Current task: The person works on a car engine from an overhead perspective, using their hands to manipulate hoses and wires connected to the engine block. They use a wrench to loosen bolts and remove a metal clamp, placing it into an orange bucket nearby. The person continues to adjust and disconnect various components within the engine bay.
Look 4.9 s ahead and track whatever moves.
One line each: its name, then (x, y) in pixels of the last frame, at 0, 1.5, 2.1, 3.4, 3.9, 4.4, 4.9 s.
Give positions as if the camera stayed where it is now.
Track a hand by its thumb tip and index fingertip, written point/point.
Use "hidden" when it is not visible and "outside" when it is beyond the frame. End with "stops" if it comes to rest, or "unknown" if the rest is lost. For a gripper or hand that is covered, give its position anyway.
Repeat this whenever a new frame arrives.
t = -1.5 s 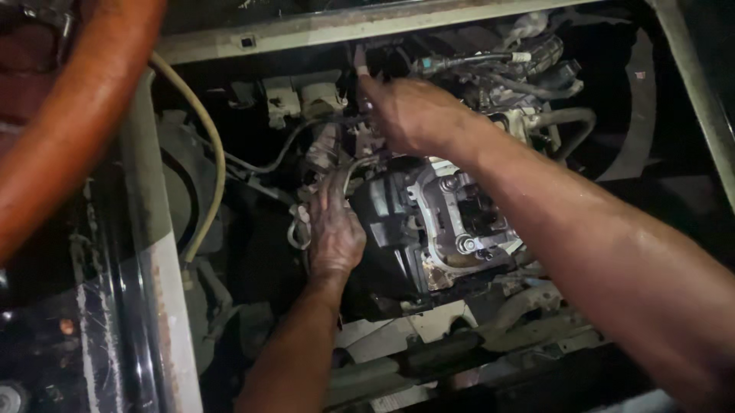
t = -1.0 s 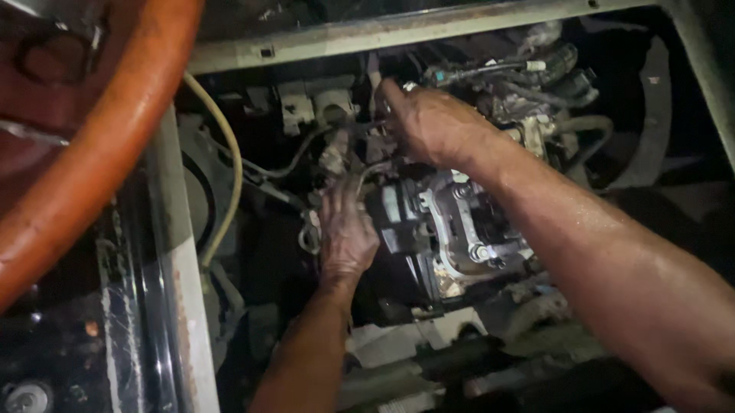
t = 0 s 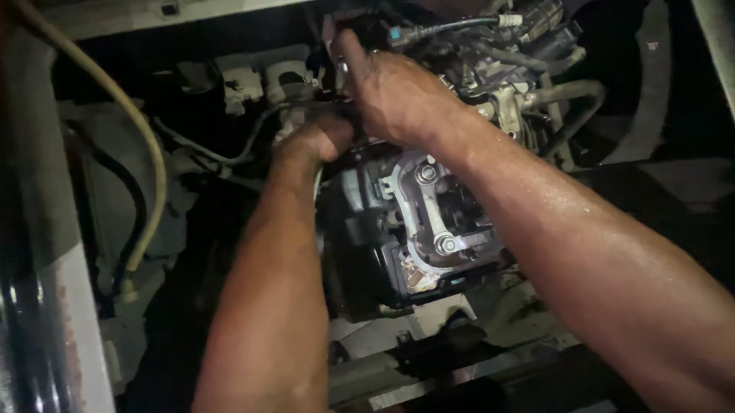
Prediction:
small metal socket wrench: (345, 69) hidden (352, 79) hidden hidden hidden (490, 91)
left hand: (357, 123)/(360, 117) (340, 221)/(315, 189) (348, 125)/(354, 115) (330, 184)/(311, 152) (353, 190)/(313, 159) (332, 223)/(302, 194) (328, 233)/(309, 204)
right hand: (366, 96)/(349, 36) (272, 177)/(265, 150) (374, 107)/(356, 52) (299, 115)/(310, 108) (283, 150)/(278, 115) (265, 132)/(265, 114) (503, 92)/(546, 61)

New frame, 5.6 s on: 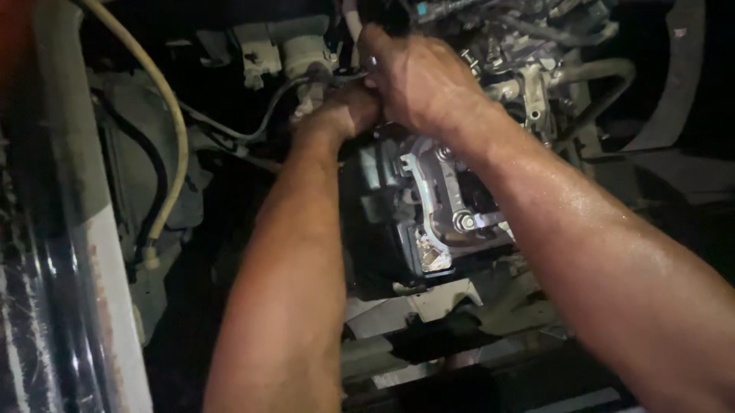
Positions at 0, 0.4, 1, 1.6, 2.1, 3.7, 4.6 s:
left hand: (377, 93)/(371, 94) (374, 99)/(373, 100) (381, 107)/(380, 102) (335, 185)/(325, 144) (332, 197)/(322, 143) (366, 211)/(359, 215) (355, 52)/(361, 42)
right hand: (372, 82)/(369, 46) (368, 81)/(369, 45) (376, 84)/(377, 43) (348, 144)/(334, 46) (339, 152)/(327, 49) outside (600, 157)/(583, 123)

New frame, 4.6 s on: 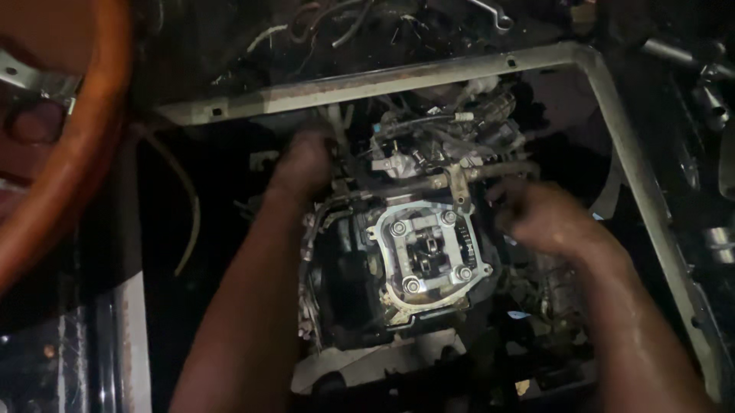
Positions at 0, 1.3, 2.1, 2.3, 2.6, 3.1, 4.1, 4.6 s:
small metal socket wrench: hidden hidden (377, 235) (381, 236) (387, 233) (393, 227) (382, 228) (386, 229)
left hand: (336, 145)/(341, 137) (257, 220)/(257, 200) (363, 212)/(372, 212) (365, 140)/(367, 123) (387, 135)/(387, 129) (387, 129)/(392, 127) (376, 148)/(389, 120) (383, 158)/(391, 146)
right hand: (502, 224)/(495, 198) (485, 240)/(484, 194) (399, 251)/(388, 229) (393, 247)/(389, 227) (405, 242)/(392, 225) stops

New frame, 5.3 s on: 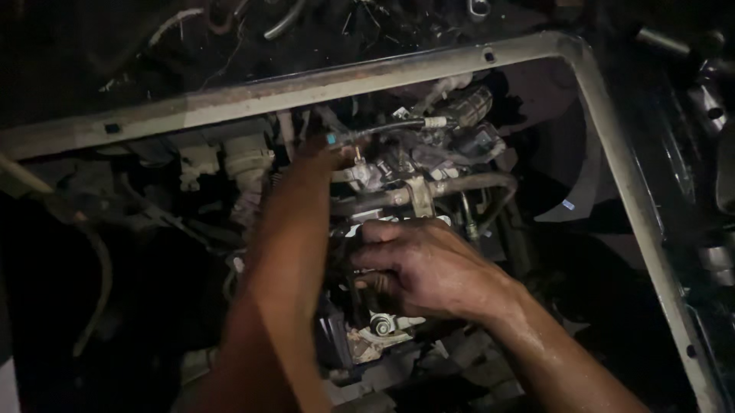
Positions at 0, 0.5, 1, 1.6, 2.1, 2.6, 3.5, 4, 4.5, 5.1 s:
small metal socket wrench: (361, 272) (349, 272) (336, 254) (440, 145) (433, 140) (436, 144) (430, 136) (431, 130) (489, 140) hidden
thin black cable with teal clip: (332, 139) (332, 139) (336, 149) (300, 192) (322, 193) (324, 199) (327, 171) (336, 161) (336, 150) (354, 152)
left hand: (359, 151)/(366, 144) (356, 156)/(357, 154) (328, 162)/(327, 164) (278, 195)/(275, 183) (285, 190)/(287, 177) (306, 197)/(307, 189) (310, 183)/(315, 178) (323, 197)/(334, 168) (311, 161)/(306, 142) (207, 240)/(220, 238)
right hand: (384, 290)/(357, 265) (358, 287)/(344, 269) (347, 265)/(349, 248) (371, 201)/(366, 109) (356, 181)/(352, 154) (350, 189)/(347, 158) (352, 184)/(352, 154) (355, 183)/(354, 155) (500, 142)/(498, 127) (595, 165)/(607, 156)

